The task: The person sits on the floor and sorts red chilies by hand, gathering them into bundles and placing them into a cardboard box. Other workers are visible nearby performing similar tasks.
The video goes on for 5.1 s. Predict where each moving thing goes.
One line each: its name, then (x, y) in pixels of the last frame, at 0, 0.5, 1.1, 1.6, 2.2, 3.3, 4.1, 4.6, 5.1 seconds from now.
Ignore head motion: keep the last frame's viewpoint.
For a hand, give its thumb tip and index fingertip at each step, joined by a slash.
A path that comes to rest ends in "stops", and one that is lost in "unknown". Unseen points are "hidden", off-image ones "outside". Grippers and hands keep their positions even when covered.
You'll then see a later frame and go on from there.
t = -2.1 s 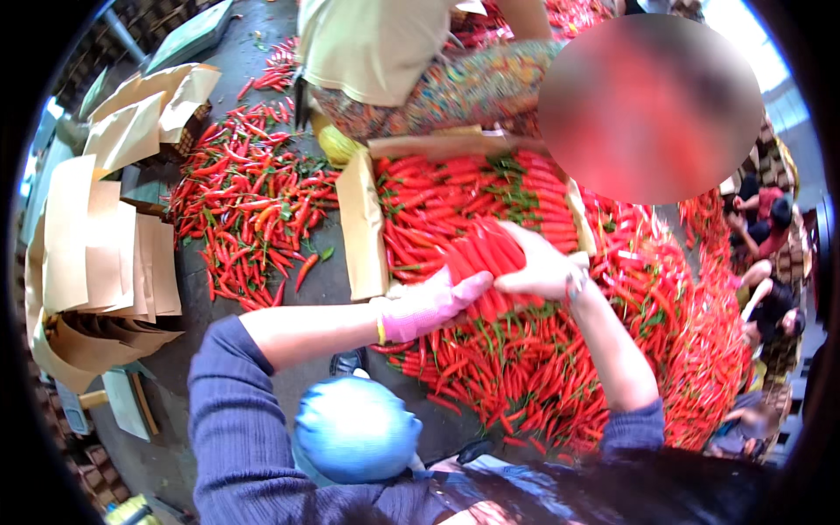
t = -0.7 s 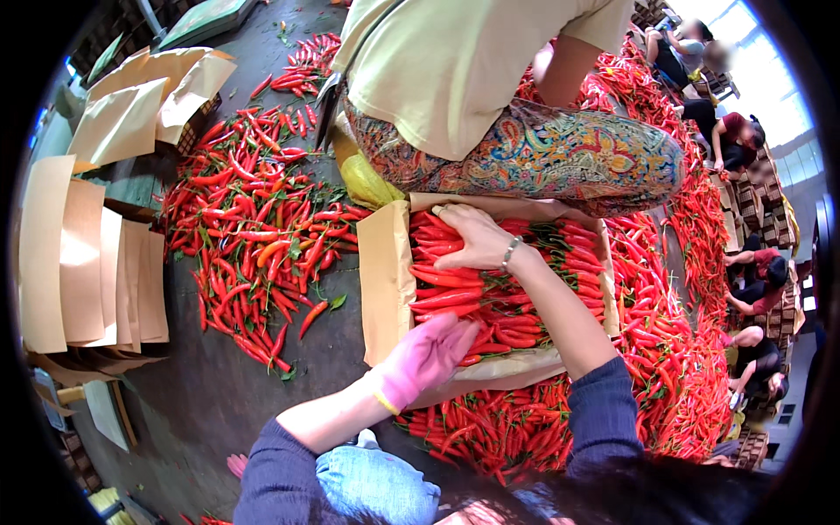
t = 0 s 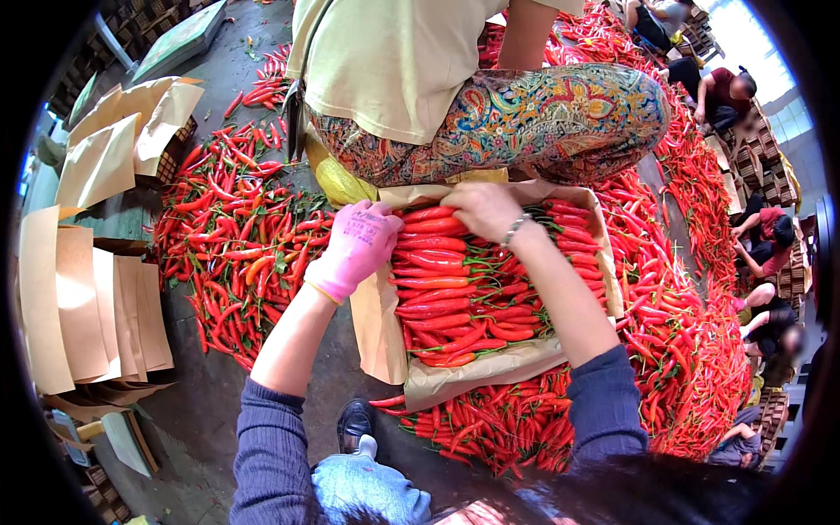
bundle of red chilies: hidden hidden hidden hidden (362, 421) (403, 381) (414, 359) (388, 377) (403, 407)
left hand: (388, 230)/(394, 224) (422, 241)/(417, 207) (387, 260)/(386, 224) (359, 399)/(361, 388) (362, 426)/(366, 421) (404, 390)/(409, 372) (415, 371)/(421, 358) (392, 389)/(401, 376) (407, 422)/(400, 410)
right hand: (460, 209)/(454, 202) (466, 269)/(456, 261) (487, 253)/(492, 227) (461, 444)/(462, 440) (430, 419)/(434, 414) (440, 373)/(438, 363) (457, 372)/(463, 365) (434, 362)/(430, 350) (452, 383)/(448, 370)

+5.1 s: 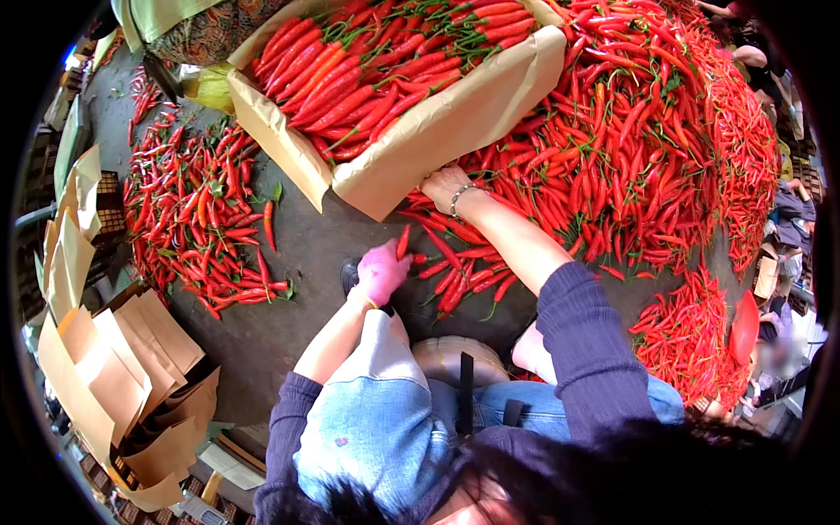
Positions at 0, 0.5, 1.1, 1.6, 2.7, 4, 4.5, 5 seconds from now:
bundle of red chilies: (402, 245) (368, 241) (386, 253) (416, 235) (405, 274) (421, 262) (396, 254) (405, 301)
left hand: (413, 259)/(402, 252) (382, 255)/(360, 225) (398, 249)/(391, 238) (420, 240)/(426, 232) (413, 277)/(415, 259) (423, 253)/(422, 238) (397, 241)/(401, 234) (413, 291)/(413, 288)
right hand: (433, 191)/(422, 182) (430, 231)/(430, 227) (424, 232)/(428, 209) (419, 240)/(420, 219) (409, 288)/(410, 265) (421, 262)/(421, 244) (393, 251)/(393, 228) (401, 299)/(399, 289)

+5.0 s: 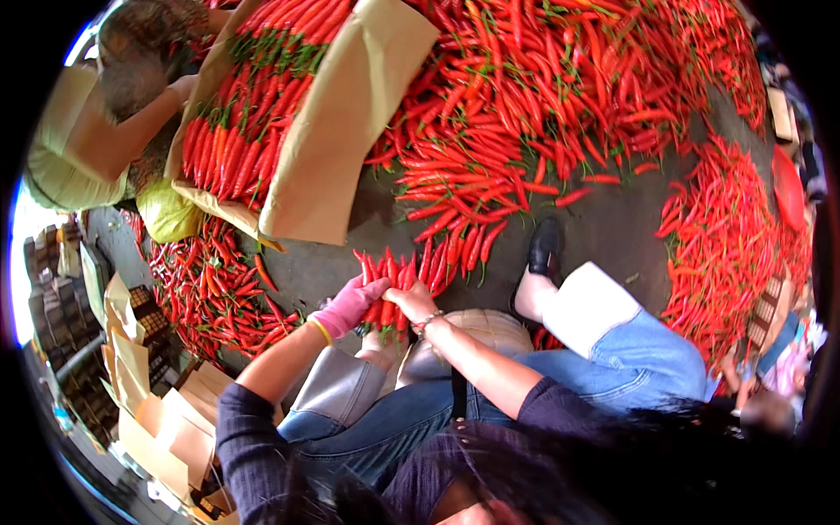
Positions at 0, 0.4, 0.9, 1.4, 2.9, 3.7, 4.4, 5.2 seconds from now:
bundle of red chilies: (388, 289) (417, 272) (408, 285) (424, 283) (442, 291) (433, 265) (456, 315) (464, 318)
left hand: (387, 277)/(393, 274) (422, 258)/(425, 254) (411, 271)/(415, 268) (431, 275)/(432, 268) (461, 287)/(447, 256) (428, 257)/(437, 239) (444, 282)/(464, 303) (455, 288)/(475, 306)
right hand: (385, 289)/(382, 279) (421, 265)/(423, 258) (408, 279)/(409, 268) (419, 279)/(426, 268) (442, 290)/(448, 272) (430, 263)/(432, 224) (448, 288)/(449, 303) (457, 293)/(453, 297)

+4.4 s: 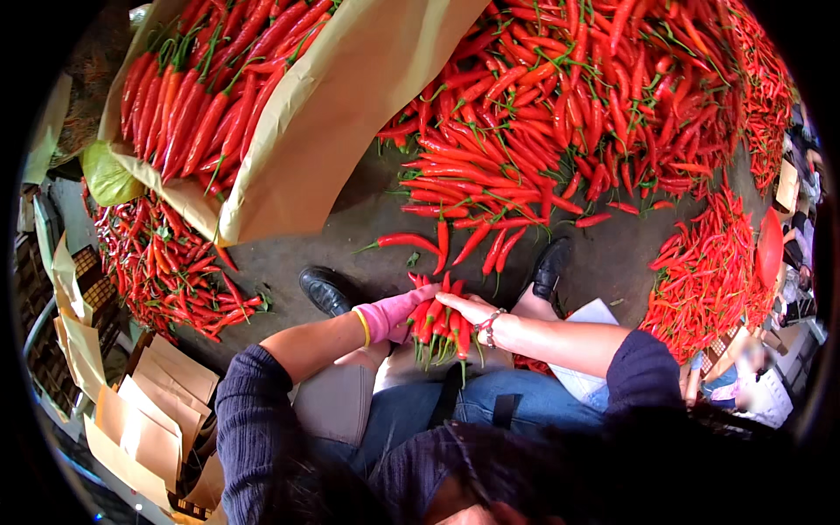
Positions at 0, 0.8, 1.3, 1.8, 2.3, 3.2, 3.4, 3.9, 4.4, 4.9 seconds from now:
bundle of red chilies: (441, 319) (452, 327) (451, 316) (213, 182) (191, 152) (176, 139) (186, 140) (182, 140) stops
left hand: (436, 286)/(452, 307) (450, 297)/(466, 316) (449, 289)/(471, 311) (239, 192)/(288, 154) (201, 169)/(251, 109) (245, 159)/(281, 126) (215, 218)/(237, 175) (112, 208)/(109, 188) (137, 201)/(129, 173) (190, 180)/(170, 174)
right hand: (439, 292)/(435, 305) (452, 304)/(443, 303) (452, 301)/(443, 317) (260, 183)/(194, 114) (221, 124)/(171, 131) (174, 100)/(139, 113) (193, 102)/(156, 112) (179, 68)/(168, 38) (225, 96)/(203, 91) (219, 93)/(197, 97)

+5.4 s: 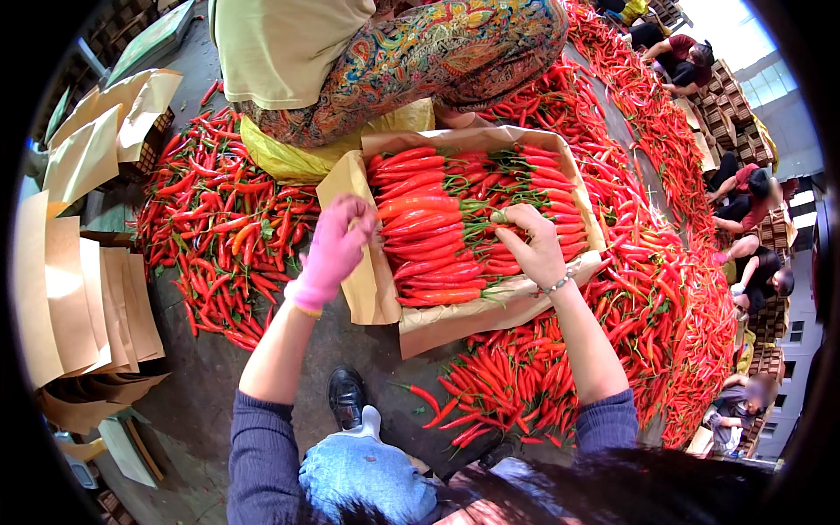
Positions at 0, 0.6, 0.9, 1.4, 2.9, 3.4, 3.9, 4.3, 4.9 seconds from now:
left hand: (370, 221)/(365, 218) (362, 198)/(348, 167) (391, 192)/(381, 161) (342, 267)/(341, 222) (480, 324)/(480, 286) (477, 328)/(480, 292) (475, 328)/(481, 295) (391, 234)/(383, 201) (420, 360)/(428, 342)
right hand: (497, 231)/(496, 218) (493, 165)/(479, 156) (505, 162)/(475, 154) (491, 279)/(494, 252) (453, 179)/(451, 165) (435, 191)/(436, 181) (451, 189)/(452, 183) (459, 195)/(460, 189) (496, 372)/(496, 369)

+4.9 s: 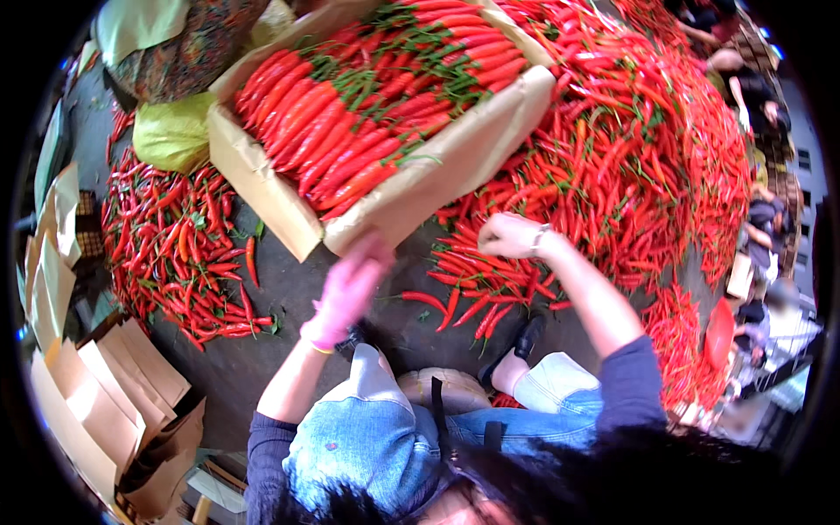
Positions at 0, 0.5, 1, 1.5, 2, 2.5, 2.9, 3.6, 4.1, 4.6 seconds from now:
small handful of red chilies: hidden hidden hidden hidden (435, 210) (472, 167) (463, 173) (449, 183) (412, 186) (389, 212)
left hand: (379, 269)/(383, 244) (425, 194)/(433, 168) (387, 213)/(391, 182) (382, 202)/(383, 180) (425, 221)/(415, 210) (460, 173)/(462, 154) (462, 165)/(463, 153) (444, 196)/(439, 180) (414, 206)/(417, 181) (388, 233)/(381, 207)
right hand: (481, 246)/(481, 243) (488, 282)/(487, 261) (482, 186)/(480, 179) (446, 225)/(437, 208) (505, 202)/(496, 191) (465, 212)/(465, 197) (488, 188)/(488, 184) (511, 212)/(508, 198) (480, 206)/(490, 197) (462, 198)/(472, 190)

